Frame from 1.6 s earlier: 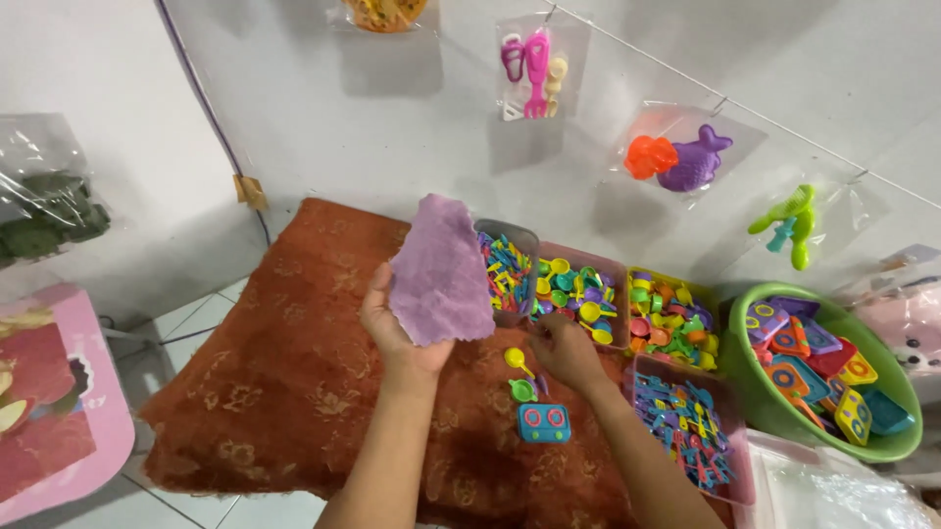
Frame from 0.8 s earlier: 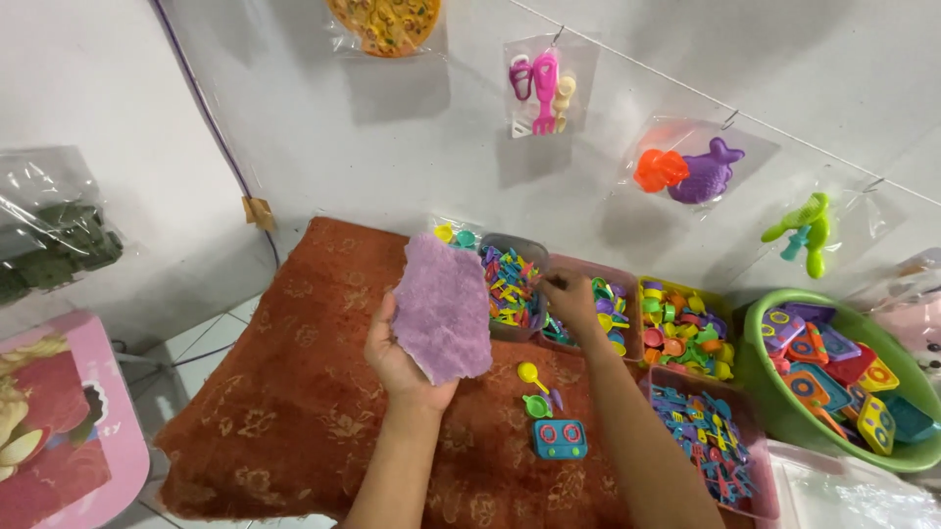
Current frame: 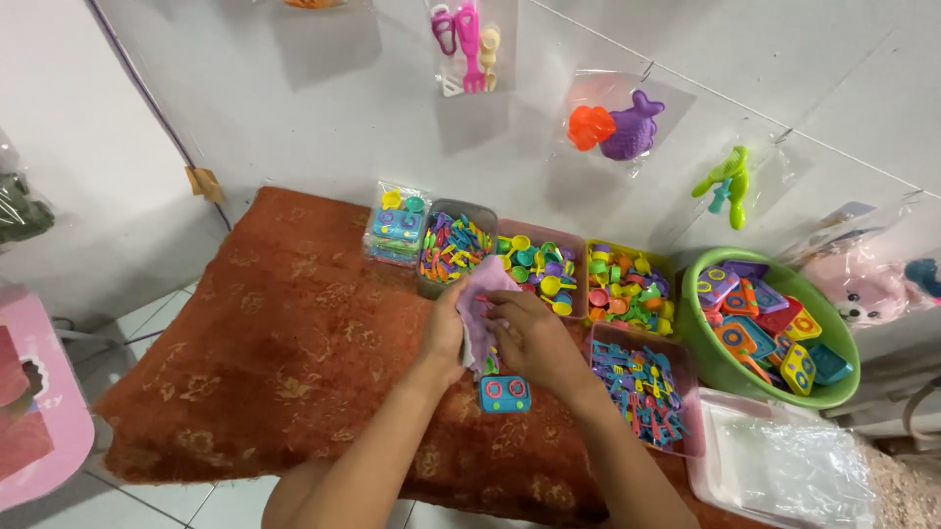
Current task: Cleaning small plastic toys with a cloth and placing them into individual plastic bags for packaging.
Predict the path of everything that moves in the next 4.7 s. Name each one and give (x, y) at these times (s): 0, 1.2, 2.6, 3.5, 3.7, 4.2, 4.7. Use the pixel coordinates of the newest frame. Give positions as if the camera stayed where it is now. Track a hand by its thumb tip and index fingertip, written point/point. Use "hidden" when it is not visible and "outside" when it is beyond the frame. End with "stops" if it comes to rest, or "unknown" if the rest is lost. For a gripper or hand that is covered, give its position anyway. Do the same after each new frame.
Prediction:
purple cloth: (481, 301) (516, 301) (514, 321) (514, 315) stops
left hand: (462, 279)/(484, 283) (501, 277)/(524, 287) (505, 292)/(526, 296) stops
right hand: (498, 330)/(491, 320) (515, 316)/(505, 308) (532, 311)/(526, 306) (531, 319)/(519, 317) (539, 312)/(527, 312) (543, 310)/(533, 312) (536, 324)/(523, 329)

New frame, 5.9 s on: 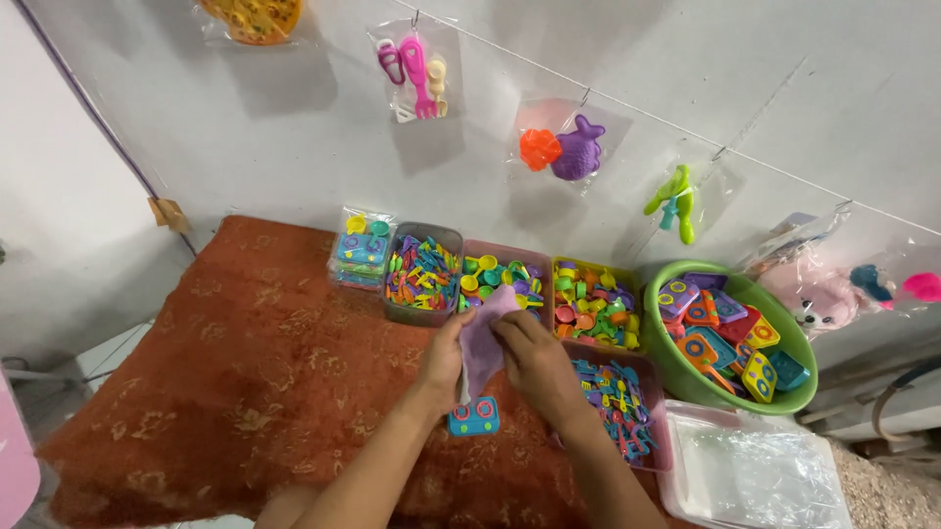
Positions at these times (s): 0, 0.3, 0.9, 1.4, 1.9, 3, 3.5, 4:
right hand: (500, 338)/(488, 330) (511, 332)/(494, 323) (515, 333)/(503, 319) (502, 341)/(485, 326) (513, 333)/(502, 314) (505, 339)/(493, 324) (518, 333)/(504, 317) (509, 339)/(495, 321)

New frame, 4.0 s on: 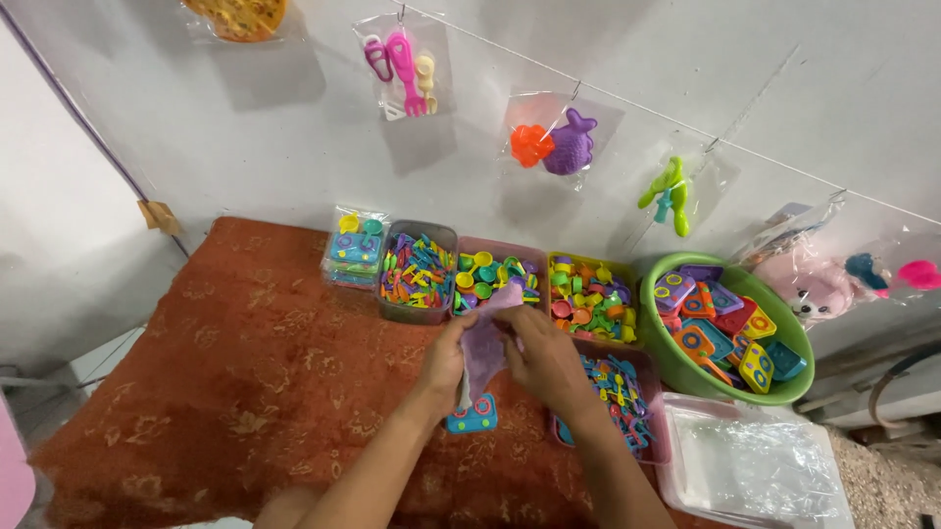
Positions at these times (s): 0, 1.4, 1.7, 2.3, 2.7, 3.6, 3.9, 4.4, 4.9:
purple cloth: (484, 342) (449, 323) (448, 322) (457, 333) (472, 363) (503, 504) outside outside outside
blue toy cutlery set: hidden hidden hidden (588, 373) (612, 348) (521, 491) (524, 518) (512, 523) outside
left hand: (474, 313)/(491, 315) (426, 292)/(440, 296) (423, 293)/(438, 291) (433, 301)/(446, 300) (446, 332)/(461, 330) (485, 492)/(498, 470) outside/(522, 509) outside/(520, 521) outside
right hand: (506, 336)/(492, 318) (508, 381)/(496, 368) (550, 380)/(542, 367) (580, 392)/(583, 387) (620, 344)/(621, 342) outside outside outside (559, 522)/outside

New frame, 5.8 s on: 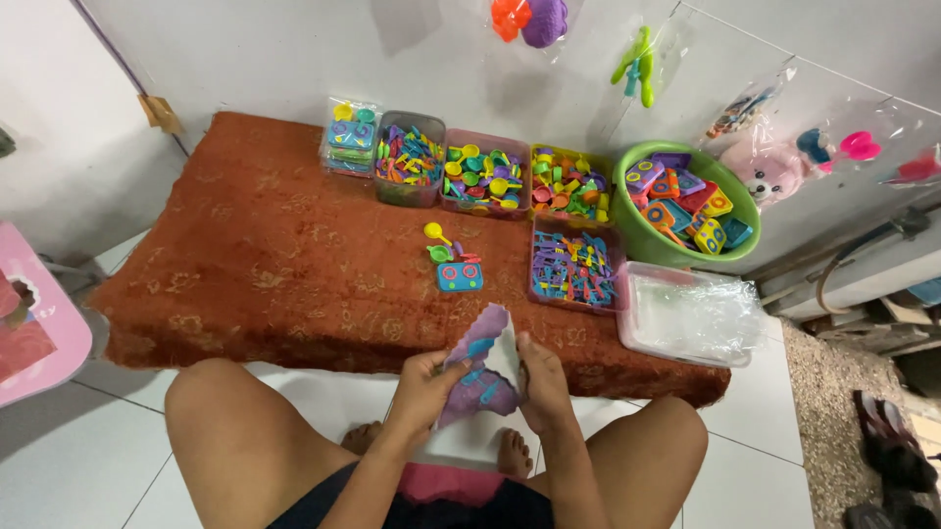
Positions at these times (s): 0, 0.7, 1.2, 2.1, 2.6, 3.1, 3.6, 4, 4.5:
purple cloth: (479, 370) (492, 374) (481, 385) (495, 375) (495, 378) (497, 389) (493, 381) (488, 368) (486, 358)
blue toy cutlery set: (479, 367) (477, 404) (494, 373) (512, 356) (497, 372) (493, 410) (495, 368) (496, 337) (485, 340)
left hand: (464, 367)/(476, 360) (472, 383)/(486, 373) (438, 377)/(458, 360) (438, 384)/(455, 365) (467, 367)/(485, 357) (486, 376)/(494, 374) (483, 364)/(490, 363) (472, 350)/(469, 340) (471, 363)/(461, 342)
right hand: (527, 338)/(503, 348) (491, 376)/(492, 358) (519, 358)/(518, 353) (547, 347)/(521, 339) (522, 357)/(524, 345) (506, 370)/(504, 362) (502, 356)/(498, 350) (493, 358)/(495, 349) (556, 351)/(510, 342)

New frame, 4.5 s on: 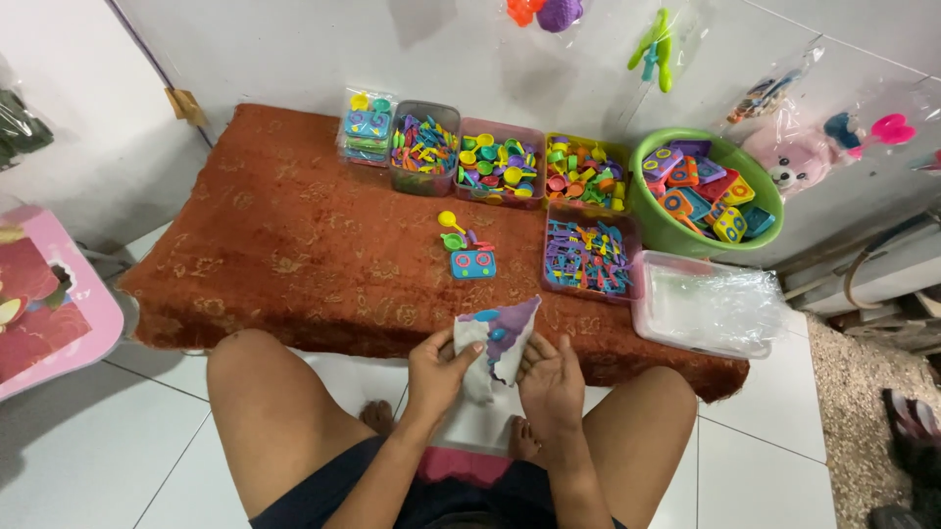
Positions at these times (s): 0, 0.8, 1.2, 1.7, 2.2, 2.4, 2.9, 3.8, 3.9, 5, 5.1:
purple cloth: (494, 345) (500, 364) (504, 367) (502, 365) (508, 359) (499, 364) (500, 369) (496, 352) stops
left hand: (479, 350)/(470, 330) (492, 368)/(491, 340) (494, 361)/(499, 345) (489, 362)/(496, 346) (492, 357)/(496, 347) (493, 359)/(485, 357) (492, 361)/(486, 361) (486, 357)/(479, 331) (490, 366)/(487, 347) stops
right hand: (565, 340)/(519, 330) (512, 357)/(510, 352) (520, 348)/(512, 341) (521, 347)/(512, 341) (528, 344)/(517, 338) (514, 351)/(512, 343) (512, 351)/(507, 342) (505, 360)/(503, 346) (508, 361)/(511, 353) (514, 363)/(514, 345) (504, 368)/(510, 345)

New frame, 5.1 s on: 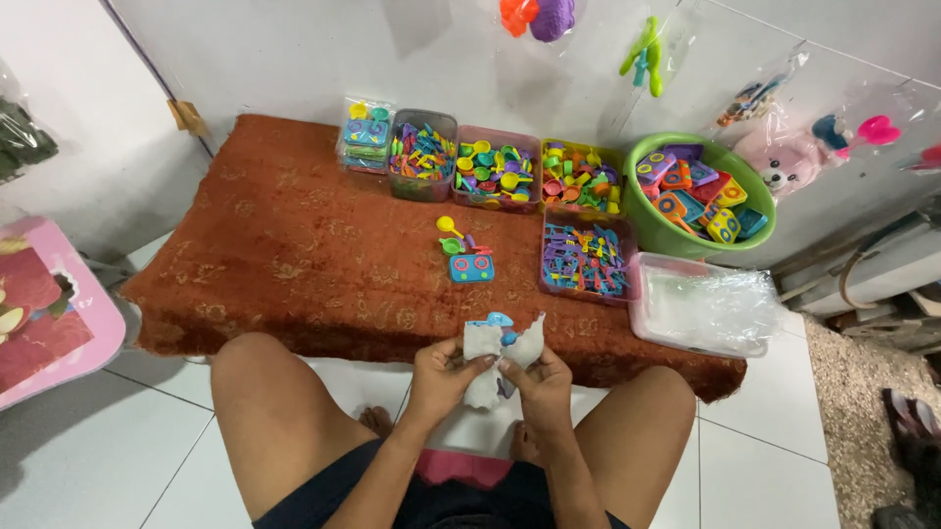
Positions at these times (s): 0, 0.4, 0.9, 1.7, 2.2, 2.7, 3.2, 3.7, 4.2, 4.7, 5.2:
purple cloth: (498, 354) (500, 350) (498, 350) (515, 346) (514, 344) (513, 312) (496, 235) (500, 218) (499, 219) (499, 210) (505, 230)
blue toy cutlery set: (503, 328) (504, 321) (504, 327) (516, 321) (519, 325) (516, 291) (504, 222) (510, 206) (515, 206) (525, 208) (528, 223)
left hand: (489, 365)/(489, 351) (480, 356)/(485, 345) (487, 347)/(485, 346) (505, 355)/(501, 351) (513, 335)/(501, 330) (497, 289)/(494, 295) (492, 205)/(491, 209) (485, 190)/(482, 189) (492, 202)/(496, 192) (487, 183)/(491, 177) (511, 226)/(506, 211)
right hand: (504, 368)/(510, 346) (516, 356)/(514, 346) (516, 349)/(512, 342) (536, 334)/(528, 341) (523, 331)/(528, 335) (526, 302)/(529, 297) (509, 239)/(512, 241) (539, 189)/(530, 210) (529, 195)/(532, 181) (528, 203)/(528, 201) (525, 209)/(525, 208)

